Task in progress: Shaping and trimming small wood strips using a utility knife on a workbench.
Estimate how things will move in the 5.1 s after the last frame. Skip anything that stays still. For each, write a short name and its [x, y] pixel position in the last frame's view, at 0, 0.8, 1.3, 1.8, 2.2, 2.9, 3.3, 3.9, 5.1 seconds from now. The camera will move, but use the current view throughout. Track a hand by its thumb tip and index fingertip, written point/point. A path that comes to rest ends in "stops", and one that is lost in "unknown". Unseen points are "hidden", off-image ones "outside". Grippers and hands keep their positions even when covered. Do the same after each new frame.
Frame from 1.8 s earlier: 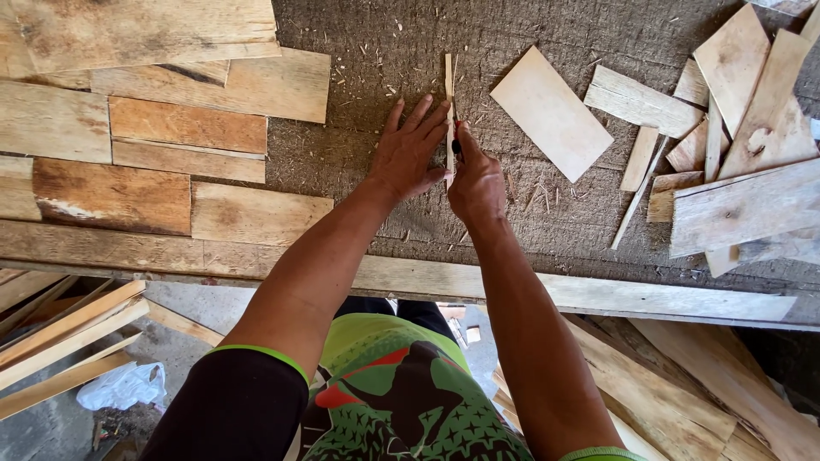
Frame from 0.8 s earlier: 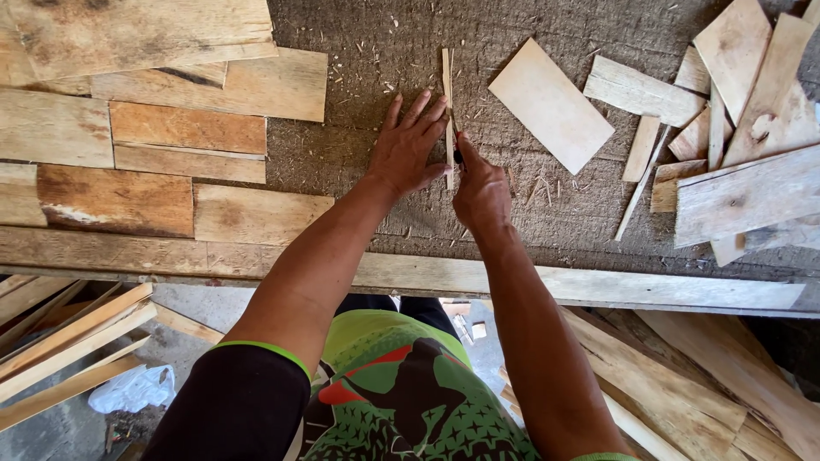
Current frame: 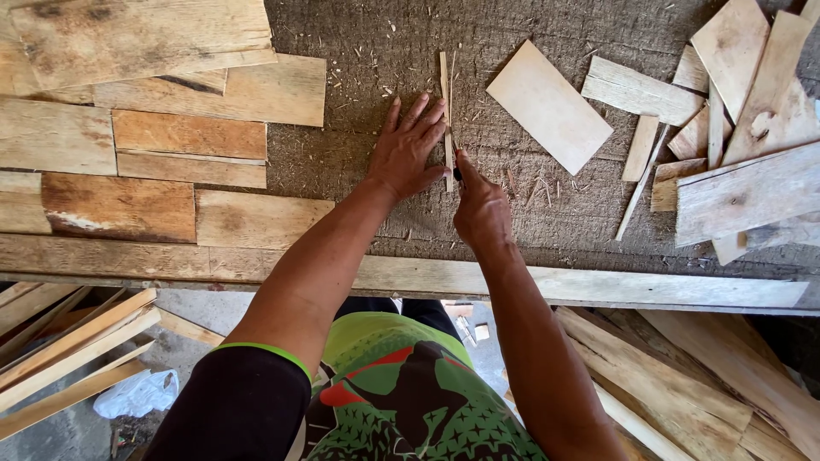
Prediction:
red utility knife: [457, 164] [459, 179] [456, 179] [457, 186] [459, 194] [476, 201] [483, 163] [459, 167] [449, 176]
left hand: [456, 176]/[444, 123] [456, 171]/[445, 115] [453, 180]/[447, 110] [452, 183]/[447, 110] [445, 182]/[447, 108] [445, 179]/[446, 111] [451, 179]/[443, 111] [450, 167]/[441, 110] [441, 169]/[438, 113]
right hand: [468, 184]/[462, 153] [471, 200]/[462, 168] [468, 202]/[463, 168] [467, 207]/[463, 176] [468, 217]/[462, 185] [484, 225]/[482, 197] [491, 194]/[482, 155] [472, 206]/[465, 161] [458, 203]/[456, 172]

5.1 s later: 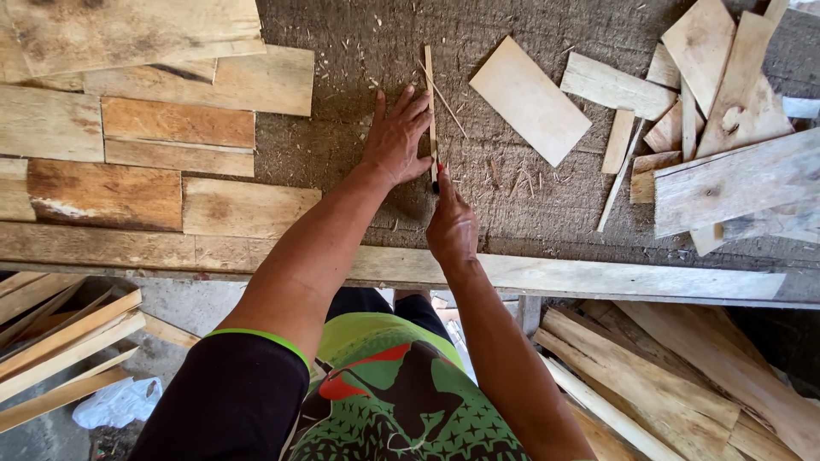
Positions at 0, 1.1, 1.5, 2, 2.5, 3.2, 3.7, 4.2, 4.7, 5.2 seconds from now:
red utility knife: [439, 173] [442, 201] [466, 211] [462, 155] [466, 148] [446, 180] [441, 182] [441, 186] [439, 188] [443, 198]
thin wood strip: [432, 113] [432, 117] [431, 117] [428, 114] [434, 105] [417, 109] [415, 109] stops
left hand: [431, 166]/[428, 111] [433, 167]/[428, 111] [430, 160]/[429, 113] [412, 141]/[432, 117] [411, 135]/[441, 106] [432, 165]/[426, 127] [431, 166]/[423, 130] [428, 167]/[421, 129] stops
right hand: [448, 200]/[447, 169] [449, 229]/[449, 198] [473, 232]/[468, 207] [429, 182]/[440, 176] [440, 174]/[445, 175] [458, 200]/[458, 171] [452, 207]/[449, 174] [451, 210]/[448, 179] [452, 210]/[446, 181] [453, 219]/[447, 190]

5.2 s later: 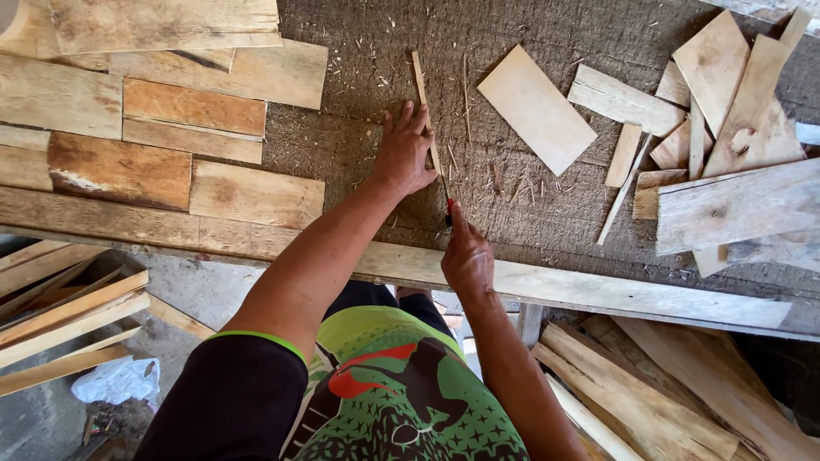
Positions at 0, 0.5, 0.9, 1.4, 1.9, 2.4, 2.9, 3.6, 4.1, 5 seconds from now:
red utility knife: [450, 206] [475, 207] [485, 140] [488, 133] [476, 160] stops
thin wood strip: [427, 114] [429, 112] [427, 112] [426, 115] [423, 99] [366, 99] [256, 163] [262, 164] [266, 161] [292, 163]
left hand: [435, 179]/[429, 136] [437, 172]/[432, 132] [434, 174]/[435, 128] [352, 210]/[336, 175] [242, 195]/[206, 173] [230, 188]/[203, 166] [231, 190]/[207, 169] [231, 187]/[208, 161] [236, 189]/[215, 159] [236, 190]/[216, 157]
right hand: [458, 228]/[454, 199] [477, 233]/[485, 204] [491, 186]/[487, 138] [472, 157]/[483, 127] [434, 158]/[444, 150] [410, 144]/[411, 151] [295, 170]/[293, 169] [296, 171]/[296, 168] [298, 175]/[291, 170] [331, 168]/[333, 168]

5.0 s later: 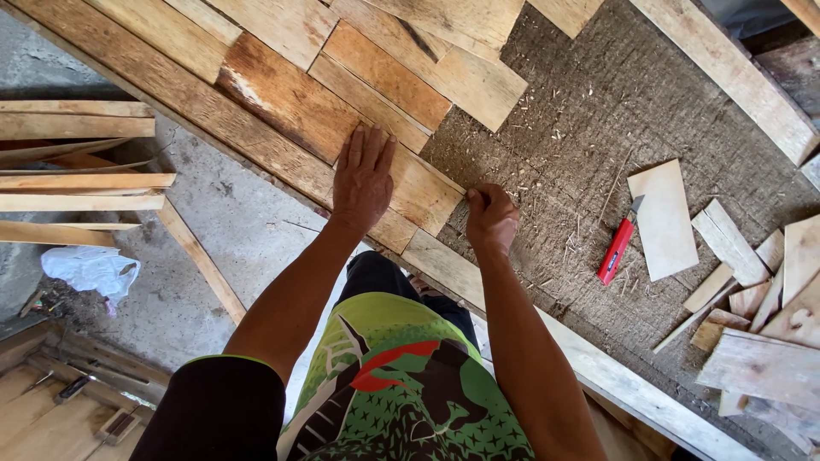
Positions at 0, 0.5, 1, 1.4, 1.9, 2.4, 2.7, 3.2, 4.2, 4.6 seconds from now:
red utility knife: [619, 246] [619, 246] [619, 246] [619, 246] [619, 246] [619, 246] [619, 246] [624, 264] [652, 297] [682, 380]
left hand: [387, 170]/[391, 135] [387, 169]/[390, 135] [393, 171]/[394, 136] [394, 169]/[395, 133] [405, 203]/[392, 162] [416, 185]/[392, 138] [388, 222]/[386, 202] [478, 300]/[488, 286] [510, 335]/[514, 315] [526, 335]/[529, 314]
right hand: [476, 189]/[475, 189] [465, 192]/[470, 197] [467, 189]/[473, 195] [472, 199]/[480, 192] [455, 225]/[467, 200] [458, 218]/[472, 187] [522, 250]/[541, 230] [589, 285]/[617, 275] [634, 304]/[634, 299] [649, 370]/[662, 369]

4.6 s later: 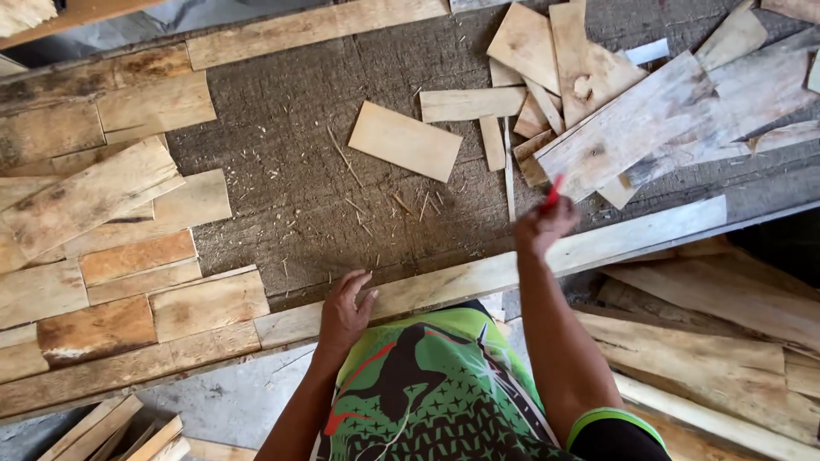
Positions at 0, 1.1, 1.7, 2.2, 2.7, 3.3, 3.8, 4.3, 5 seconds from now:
red utility knife: [553, 195] [601, 173] [440, 186] [389, 196] [392, 204] [392, 214] [422, 171] [438, 173] [573, 188]
pale rectangular wood piece: [405, 141] [405, 141] [405, 141] [405, 141] [405, 141] [405, 141] [391, 163] [426, 184] [539, 147]
long wide veneer sheet with a knot: [628, 125] [594, 117] [403, 129] [340, 143] [321, 137] [321, 149] [238, 219] [296, 211] [381, 183]
left hand: [375, 292]/[367, 274] [379, 295]/[352, 263] [339, 331]/[344, 319] [351, 355]/[347, 353] [344, 356]/[342, 355] [321, 255]/[326, 254] [175, 311]/[175, 307] [211, 279]/[206, 270] [282, 196]/[293, 202]
right hand: [542, 209]/[545, 199] [569, 174]/[581, 168] [425, 200]/[430, 195] [382, 215]/[387, 211] [383, 227]/[386, 224] [376, 234]/[378, 224] [423, 213]/[448, 144] [439, 217]/[460, 166] [540, 221]/[585, 178]

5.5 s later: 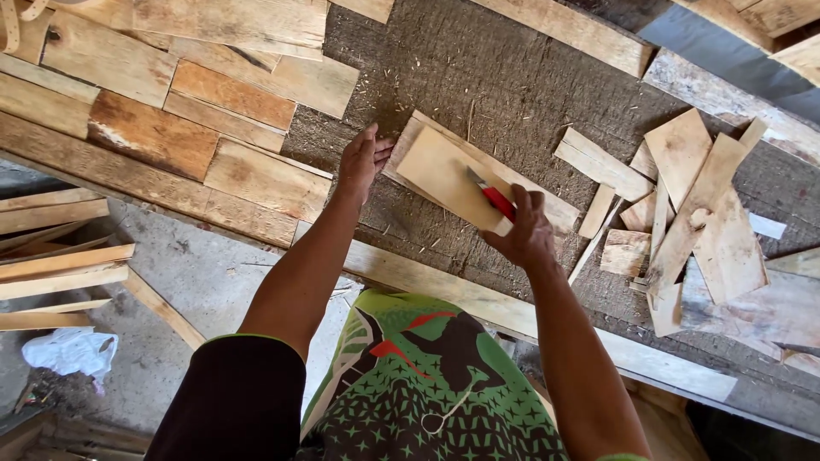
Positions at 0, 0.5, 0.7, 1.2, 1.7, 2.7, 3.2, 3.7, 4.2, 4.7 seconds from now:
red utility knife: [495, 197] [477, 183] [477, 181] [548, 199] [586, 238] [513, 197] stops
pale rectangular wood piece: [455, 179] [447, 164] [454, 160] [464, 161] [476, 163] [486, 174] [479, 177] stops
long wide veneer sheet with a knot: [493, 177] [486, 176] [486, 176] [485, 183] [486, 183] [496, 193] stops
left hand: [369, 131]/[376, 124] [385, 160]/[381, 145] [390, 161]/[382, 144] [389, 161]/[383, 149] [389, 160]/[385, 149] [397, 172]/[396, 169] stops
right hand: [484, 236]/[518, 185] [470, 221]/[499, 167] [470, 220]/[498, 167] [542, 204]/[545, 202] [565, 245]/[568, 241] [498, 208]/[504, 211] stops

